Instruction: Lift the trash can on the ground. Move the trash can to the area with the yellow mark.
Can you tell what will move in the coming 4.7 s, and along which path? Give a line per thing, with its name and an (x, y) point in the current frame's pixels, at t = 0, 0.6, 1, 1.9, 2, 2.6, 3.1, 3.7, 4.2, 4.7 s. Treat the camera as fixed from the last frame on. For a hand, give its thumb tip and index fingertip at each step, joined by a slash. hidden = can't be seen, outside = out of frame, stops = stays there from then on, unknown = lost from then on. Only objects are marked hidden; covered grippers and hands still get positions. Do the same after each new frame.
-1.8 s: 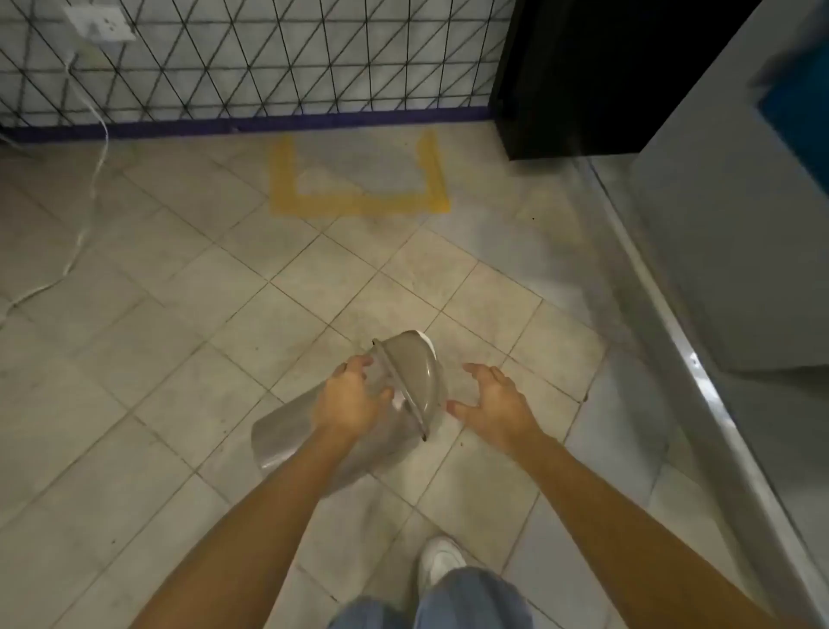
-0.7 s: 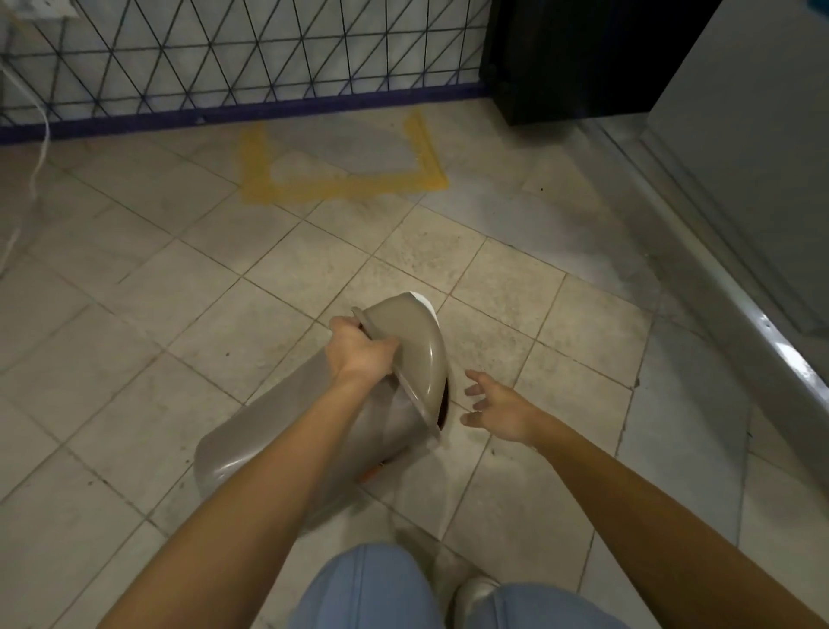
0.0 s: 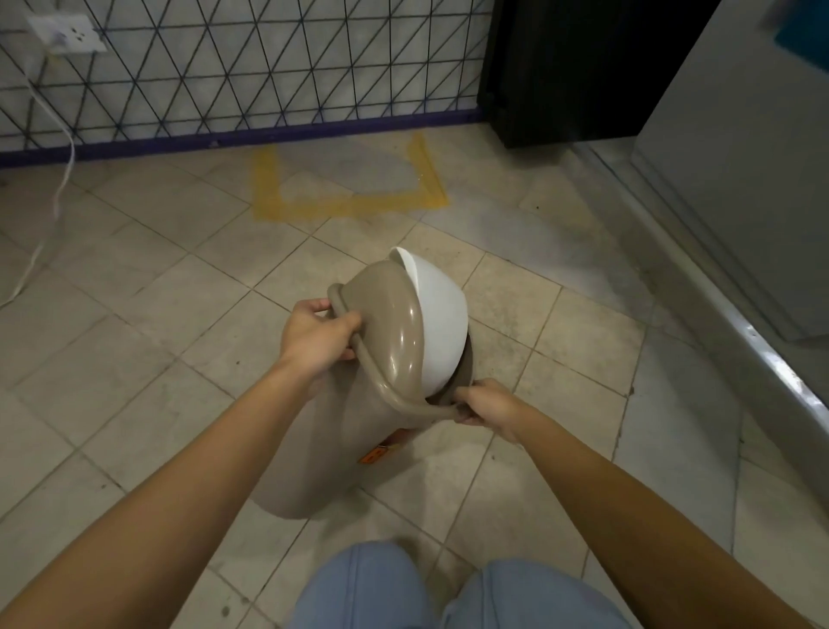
beige trash can with white swing lid: (373, 386) (399, 344) (388, 352) (377, 359) (377, 356) (373, 344) (381, 299) (391, 242) (354, 199) (357, 182)
left hand: (357, 314)/(335, 298) (321, 320)/(315, 306) (304, 351)/(297, 322) (357, 397)/(296, 315) (364, 423)/(294, 313) (352, 414)/(288, 297) (357, 349)/(303, 258) (385, 298)/(318, 212) (350, 255)/(295, 178) (351, 236)/(301, 158)
right hand: (449, 398)/(448, 400) (454, 360)/(479, 344) (433, 382)/(475, 340) (413, 425)/(457, 298) (412, 423)/(456, 294) (403, 412)/(446, 267) (405, 354)/(450, 233) (410, 295)/(446, 193) (375, 249)/(405, 158) (382, 235)/(408, 142)

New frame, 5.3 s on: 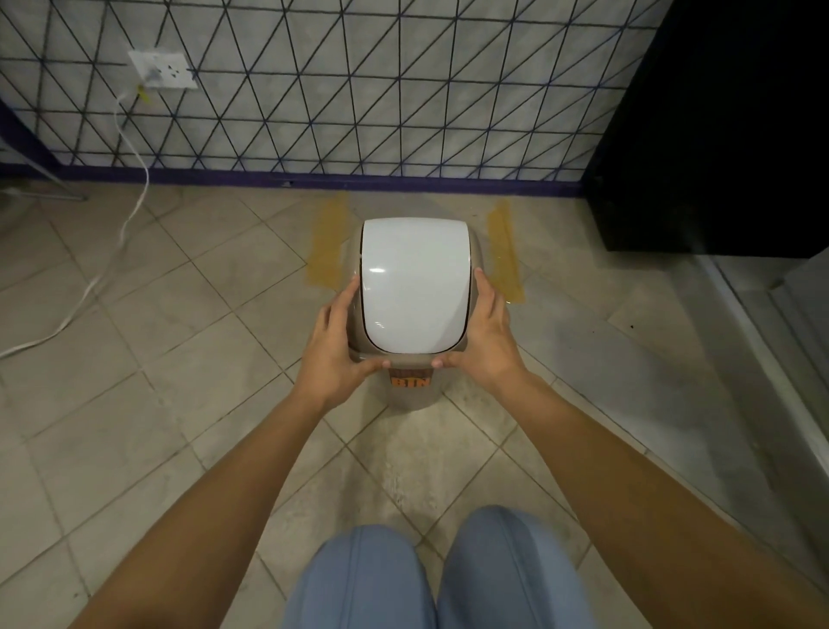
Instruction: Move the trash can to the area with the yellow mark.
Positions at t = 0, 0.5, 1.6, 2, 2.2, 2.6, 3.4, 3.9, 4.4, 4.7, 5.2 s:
beige trash can with white swing lid: (414, 311) (403, 272) (402, 221) (406, 202) (407, 193) (409, 177) (418, 140) (424, 124) stops
left hand: (392, 361)/(351, 273) (385, 317)/(343, 236) (381, 262)/(343, 213) (383, 238)/(346, 195) (385, 229)/(348, 189) (389, 206)/(354, 171) (399, 170)/(368, 126) (399, 151)/(383, 115) (398, 148)/(382, 114) stops
right hand: (429, 362)/(479, 267) (420, 321)/(465, 230) (416, 268)/(457, 204) (421, 242)/(461, 186) (420, 231)/(459, 178) (424, 211)/(460, 162) (432, 173)/(468, 120) (444, 154)/(471, 108) (448, 150)/(472, 109) (449, 150)/(469, 114) (445, 149)/(466, 113)

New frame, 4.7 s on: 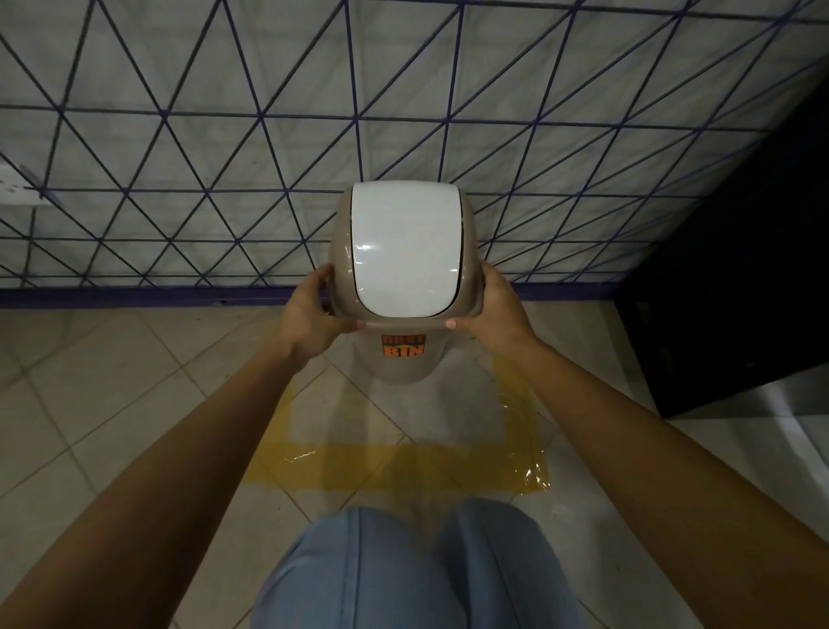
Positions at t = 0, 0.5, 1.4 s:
right hand: (442, 324)/(471, 259) (436, 325)/(465, 259) (428, 318)/(471, 237)

